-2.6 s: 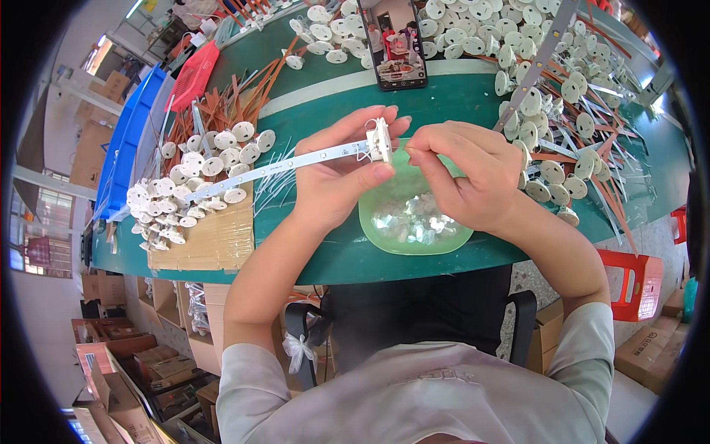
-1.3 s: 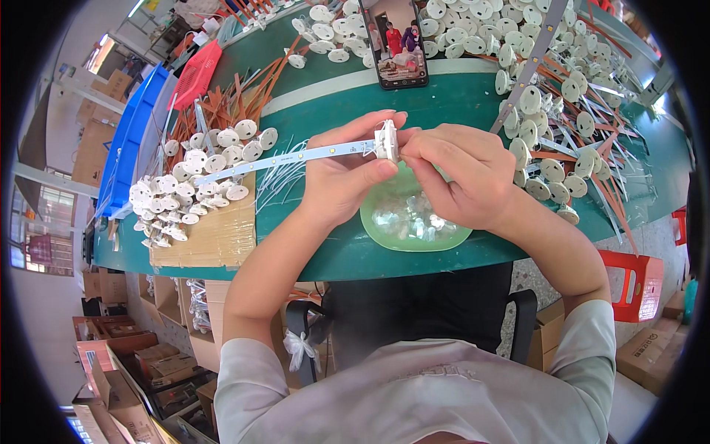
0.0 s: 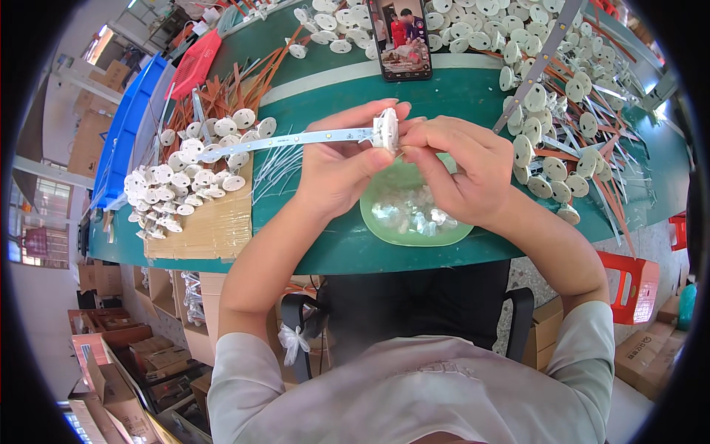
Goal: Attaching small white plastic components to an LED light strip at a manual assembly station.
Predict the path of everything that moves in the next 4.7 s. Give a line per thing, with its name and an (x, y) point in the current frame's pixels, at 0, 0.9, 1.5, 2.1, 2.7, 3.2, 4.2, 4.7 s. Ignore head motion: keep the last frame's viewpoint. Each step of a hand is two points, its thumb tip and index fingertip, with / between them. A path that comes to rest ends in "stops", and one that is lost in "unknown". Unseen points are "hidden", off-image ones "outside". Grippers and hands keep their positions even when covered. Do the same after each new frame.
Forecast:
LED strip with round white base: (302, 138) (200, 109) hidden hidden hidden hidden hidden hidden
LED strip with round white base: (540, 63) (540, 63) (540, 63) (545, 62) (383, 57) (371, 83) (355, 82) (290, 62)
left hand: (384, 155)/(390, 95) (215, 89)/(205, 87) (342, 69)/(310, 64) (397, 132)/(385, 117) (407, 142)/(409, 118) (400, 160)/(417, 111) (383, 162)/(400, 109) (365, 117)/(360, 79)
right hand: (412, 145)/(410, 138) (405, 152)/(405, 148) (586, 112)/(603, 115) (517, 56)/(524, 62) (422, 128)/(410, 110) (416, 153)/(404, 137) (412, 146)/(400, 134) (416, 212)/(407, 201)

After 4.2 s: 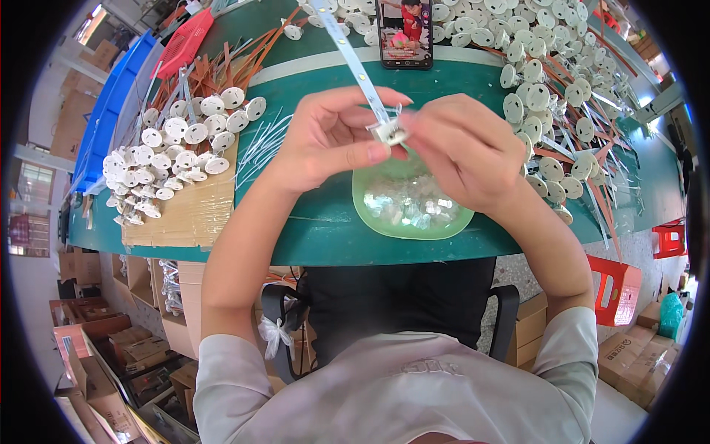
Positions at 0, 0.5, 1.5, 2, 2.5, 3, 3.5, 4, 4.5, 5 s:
LED strip with round white base: (355, 64) (287, 40) (312, 65) (319, 64) (285, 70) (279, 79) (280, 76) (278, 106) (289, 124) (295, 117)
left hand: (381, 149)/(400, 96) (364, 101)/(360, 62) (394, 182)/(410, 99) (375, 172)/(406, 102) (310, 129)/(349, 58) (307, 150)/(347, 65) (329, 155)/(355, 70) (379, 142)/(367, 63) (382, 150)/(384, 82) (377, 145)/(389, 89)
right hand: (412, 135)/(404, 120) (408, 204)/(398, 192) (394, 165)/(423, 121) (393, 163)/(422, 118) (389, 148)/(387, 144) (386, 148)/(382, 142) (390, 149)/(387, 142) (431, 133)/(432, 127) (418, 140)/(415, 132) (418, 137)/(416, 130)

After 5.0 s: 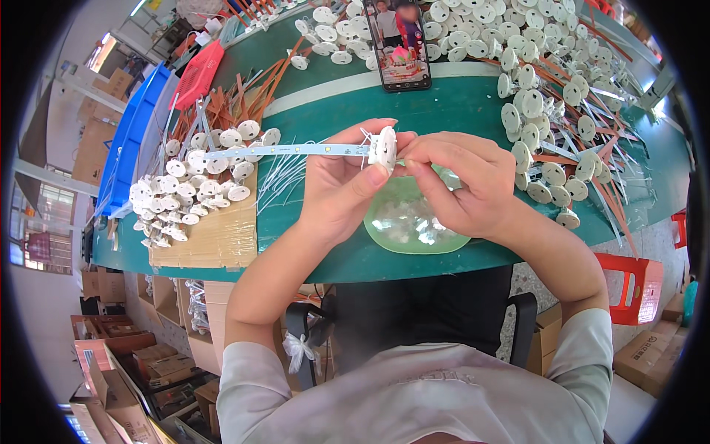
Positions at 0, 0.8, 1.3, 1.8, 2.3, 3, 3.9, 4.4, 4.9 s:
LED strip with round white base: (304, 149) (298, 149) (297, 140) (292, 135) (217, 70) (200, 127) hidden hidden hidden
left hand: (377, 170)/(387, 115) (396, 168)/(395, 119) (402, 167)/(399, 123) (396, 156)/(392, 114) (320, 84)/(313, 80) (187, 138)/(166, 137) (404, 178)/(398, 152) (399, 180)/(384, 182) (402, 180)/(383, 185)
right hand: (416, 158)/(413, 152) (416, 159)/(409, 153) (415, 156)/(407, 149) (412, 151)/(408, 143) (416, 140)/(412, 130) (402, 161)/(422, 166) (414, 180)/(404, 174) (417, 180)/(415, 181) (418, 180)/(417, 182)

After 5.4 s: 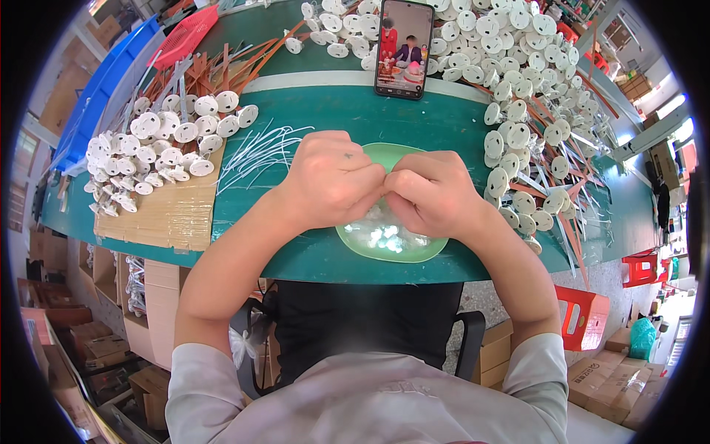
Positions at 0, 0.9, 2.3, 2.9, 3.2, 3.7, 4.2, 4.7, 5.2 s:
left hand: (380, 182)/(358, 185) (380, 190)/(365, 183) (367, 171)/(354, 167) (379, 179)/(351, 180) (378, 183)/(352, 180) (380, 179)/(358, 180) (377, 183)/(365, 180) (378, 185)/(365, 182) (379, 180)/(371, 168)
right hand: (397, 186)/(396, 187) (392, 199)/(386, 193) (391, 188)/(379, 173) (390, 193)/(383, 186) (388, 194)/(383, 185) (390, 190)/(386, 181) (392, 190)/(395, 188) (389, 194)/(396, 191) (391, 196)/(387, 184)

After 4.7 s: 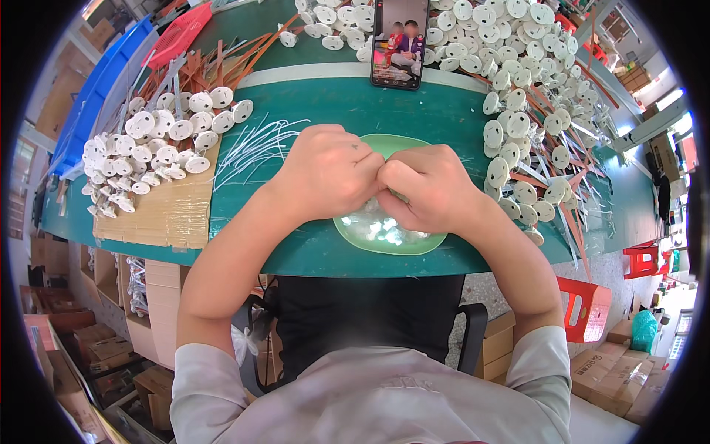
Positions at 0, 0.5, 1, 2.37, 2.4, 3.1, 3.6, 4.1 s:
left hand: (376, 177)/(362, 174) (377, 172)/(368, 160) (394, 187)/(354, 170) (396, 188)/(348, 184) (396, 189)/(348, 184) (393, 206)/(359, 192) (402, 205)/(374, 201) (399, 215)/(360, 199)
right hand: (387, 186)/(394, 183) (389, 188)/(384, 175) (387, 186)/(367, 177) (392, 184)/(366, 173) (392, 183)/(366, 174) (391, 202)/(348, 199) (388, 202)/(374, 197) (385, 202)/(368, 197)

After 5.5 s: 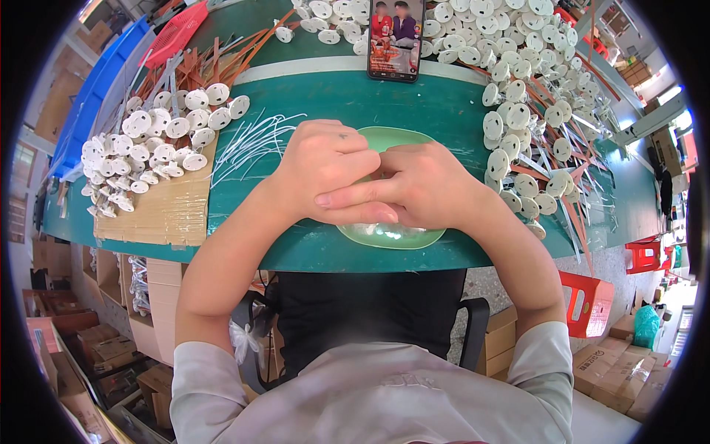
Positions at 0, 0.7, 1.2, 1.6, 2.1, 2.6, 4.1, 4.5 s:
LED strip with round white base: hidden hidden hidden hidden hidden hidden (463, 117) (295, 11)
left hand: (393, 218)/(355, 179) (381, 225)/(348, 156) (395, 192)/(344, 165) (391, 185)/(358, 162) (392, 183)/(358, 166) (384, 180)/(340, 165) (361, 145)/(388, 167) (363, 108)/(375, 86)
right hand: (375, 203)/(324, 208) (371, 198)/(332, 194) (375, 185)/(363, 167) (378, 187)/(367, 167) (378, 185)/(366, 166) (380, 184)/(363, 161) (431, 167)/(452, 157) (375, 128)/(374, 105)

